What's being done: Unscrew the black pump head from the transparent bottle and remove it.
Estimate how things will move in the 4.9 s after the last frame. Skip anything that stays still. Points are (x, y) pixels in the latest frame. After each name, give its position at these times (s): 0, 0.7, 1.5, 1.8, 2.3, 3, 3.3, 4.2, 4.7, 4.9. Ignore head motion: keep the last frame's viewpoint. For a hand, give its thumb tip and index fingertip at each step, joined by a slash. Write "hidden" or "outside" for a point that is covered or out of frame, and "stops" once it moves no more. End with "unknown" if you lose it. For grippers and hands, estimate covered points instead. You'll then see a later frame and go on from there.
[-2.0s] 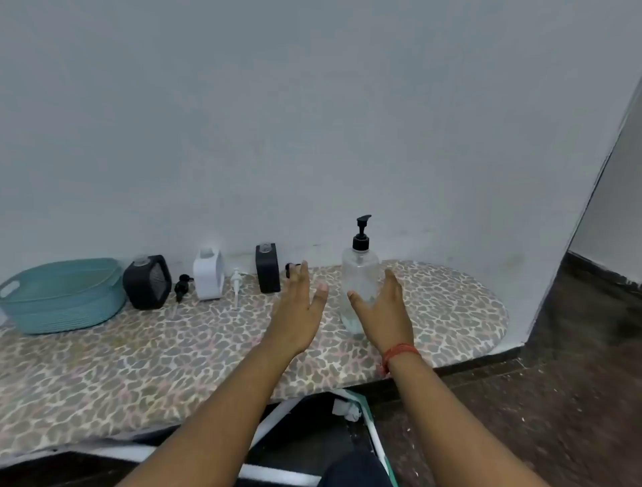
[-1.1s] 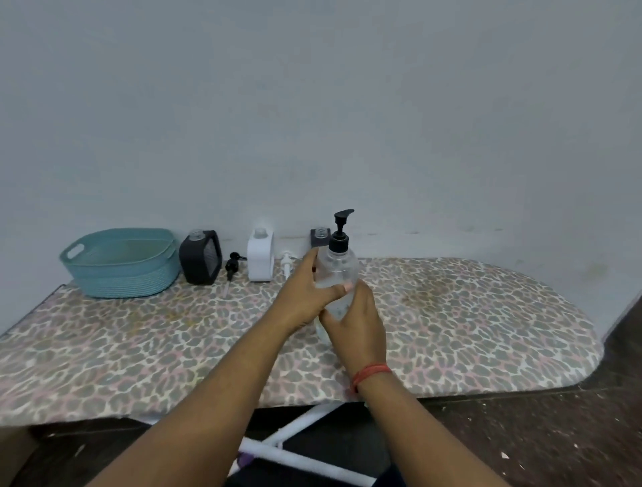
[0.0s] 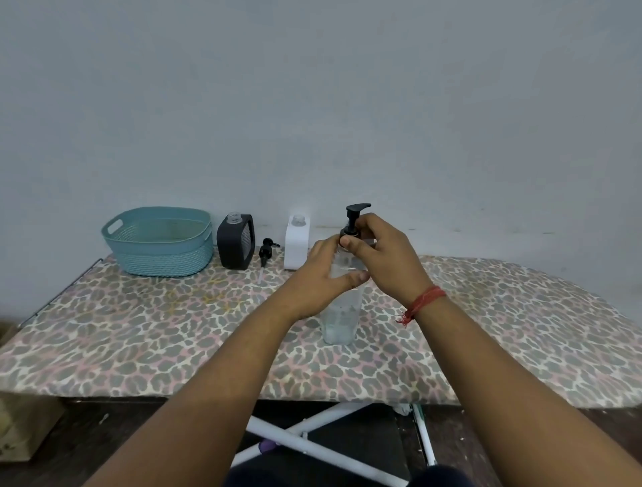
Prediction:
black pump head with long tube: (352, 224) (355, 223) (343, 228) (348, 223) (350, 222) (351, 222) (353, 224) (526, 140) (492, 234) (487, 260)
left hand: (368, 268)/(354, 233) (369, 271)/(348, 235) (364, 271)/(340, 232) (367, 271)/(342, 234) (378, 261)/(338, 217) (375, 261)/(329, 221) (375, 261)/(328, 221) (383, 262)/(326, 218) (500, 291)/(465, 228) (481, 312)/(447, 265)
right hand: (344, 237)/(348, 233) (344, 235)/(339, 227) (348, 231)/(339, 225) (340, 235)/(340, 216) (341, 237)/(342, 207) (344, 235)/(365, 192) (347, 237)/(362, 192) (510, 140)/(502, 150) (487, 235)/(479, 248) (484, 262)/(484, 280)

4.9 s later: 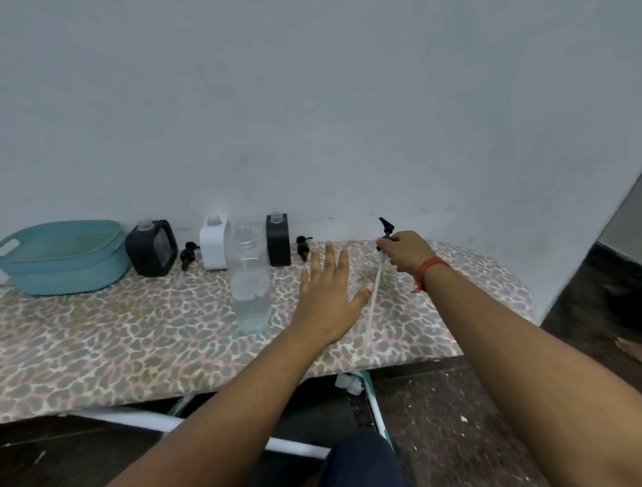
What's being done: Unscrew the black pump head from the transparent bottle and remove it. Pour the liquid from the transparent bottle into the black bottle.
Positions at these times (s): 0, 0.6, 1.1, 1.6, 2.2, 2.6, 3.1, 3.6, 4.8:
black pump head with long tube: (385, 238) (380, 266) (380, 266) stops
black square bottle: (151, 248) (151, 248) (151, 248) (151, 248) (151, 248) (151, 248) (151, 244) (141, 255) (194, 301)
left hand: (369, 284)/(342, 246) (370, 294)/(346, 265) (364, 301)/(339, 268) (322, 318)/(295, 268) (193, 295)/(165, 259) (131, 262)/(104, 243) (139, 247)/(140, 239) (127, 261)/(133, 249) (196, 288)/(155, 259)
right hand: (380, 240)/(385, 256) (382, 269)/(376, 267) (377, 265)/(388, 262) (318, 283)/(330, 265) (248, 249)/(246, 230) (139, 260)/(145, 236) (142, 265)/(133, 244) (124, 278)/(121, 254) (240, 300)/(272, 277)

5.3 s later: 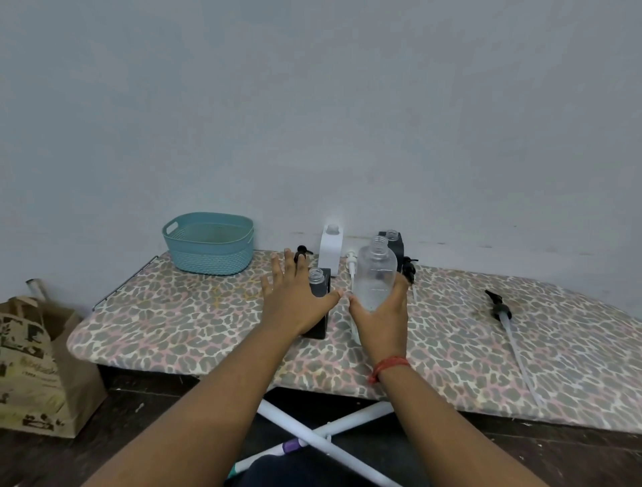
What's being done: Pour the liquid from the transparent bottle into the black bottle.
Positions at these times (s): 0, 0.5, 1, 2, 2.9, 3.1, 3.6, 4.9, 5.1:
transparent bottle: (373, 286) (368, 281) (364, 276) (374, 265) (375, 262) stops
right hand: (350, 295)/(387, 271) (369, 305)/(373, 265) (376, 303)/(371, 261) (387, 280)/(366, 250) (387, 278)/(366, 247) (388, 278)/(365, 247) (386, 278)/(365, 245) (389, 274)/(364, 243) (389, 273)/(364, 242)

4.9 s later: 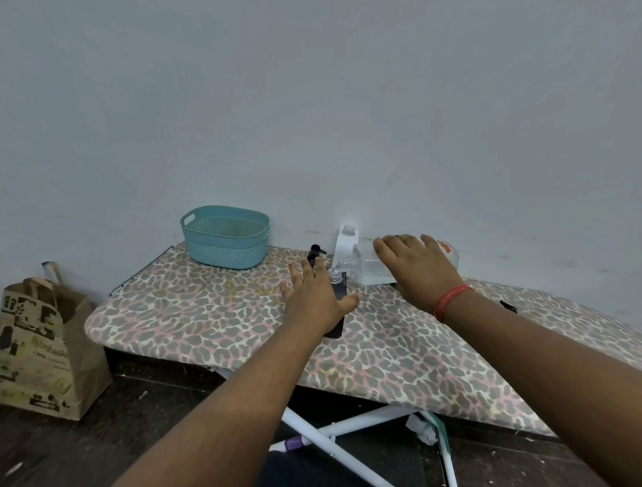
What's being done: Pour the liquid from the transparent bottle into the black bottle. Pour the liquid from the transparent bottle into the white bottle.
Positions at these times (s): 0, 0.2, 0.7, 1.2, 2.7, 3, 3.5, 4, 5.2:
transparent bottle: (393, 261) (394, 261) (382, 275) (418, 275) (428, 294) stops
black square bottle: (336, 304) (336, 304) (336, 303) (333, 303) hidden (330, 301) (316, 292) (235, 276) (221, 280)
left hand: (357, 294)/(315, 253) (357, 293)/(315, 253) (357, 293)/(315, 254) (357, 293)/(315, 256) (381, 280)/(351, 237) (330, 279)/(305, 265) (314, 283)/(318, 273) (228, 266)/(237, 258) (293, 249)/(267, 213)
right hand: (406, 278)/(382, 246) (406, 277)/(382, 244) (394, 295)/(383, 255) (402, 285)/(425, 257) (393, 306)/(414, 271) (337, 305)/(353, 278) (310, 298)/(313, 272) (225, 284)/(231, 258) (318, 277)/(343, 249)

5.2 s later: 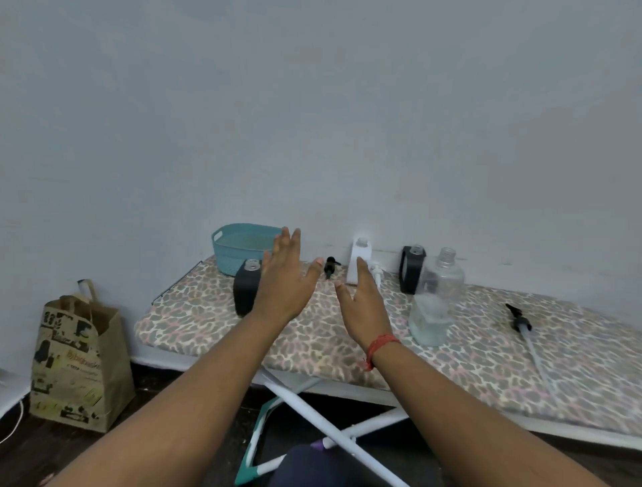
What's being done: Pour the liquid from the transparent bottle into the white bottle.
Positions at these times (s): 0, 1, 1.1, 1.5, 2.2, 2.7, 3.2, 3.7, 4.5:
transparent bottle: (436, 299) (436, 299) (436, 299) (436, 299) (436, 299) (436, 299) (427, 289) (413, 286) (418, 280)
white square bottle: (359, 258) (359, 258) (360, 256) (360, 261) (367, 302) (367, 306) stops
left hand: (318, 256)/(294, 226) (361, 261)/(344, 252) (363, 254)/(352, 247) (357, 252)/(364, 249) (368, 297)/(370, 287) (379, 292)/(349, 261) (396, 289)/(352, 258) (394, 290)/(353, 256) (388, 299)/(351, 263)
right hand: (339, 280)/(360, 256) (370, 274)/(374, 258) (365, 270)/(366, 254) (360, 275)/(357, 257) (370, 327)/(368, 294) (436, 319)/(463, 304) (414, 294)/(440, 273) (420, 307)/(418, 268) (431, 296)/(413, 263)

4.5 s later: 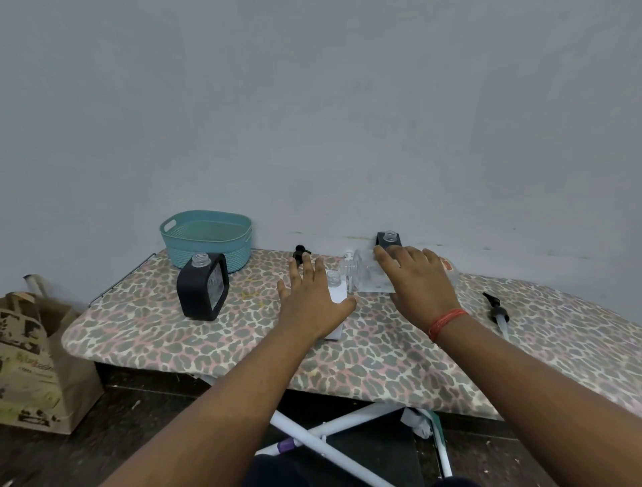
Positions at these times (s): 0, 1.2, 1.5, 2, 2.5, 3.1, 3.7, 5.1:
right hand: (403, 291)/(383, 254) (410, 279)/(381, 249) stops

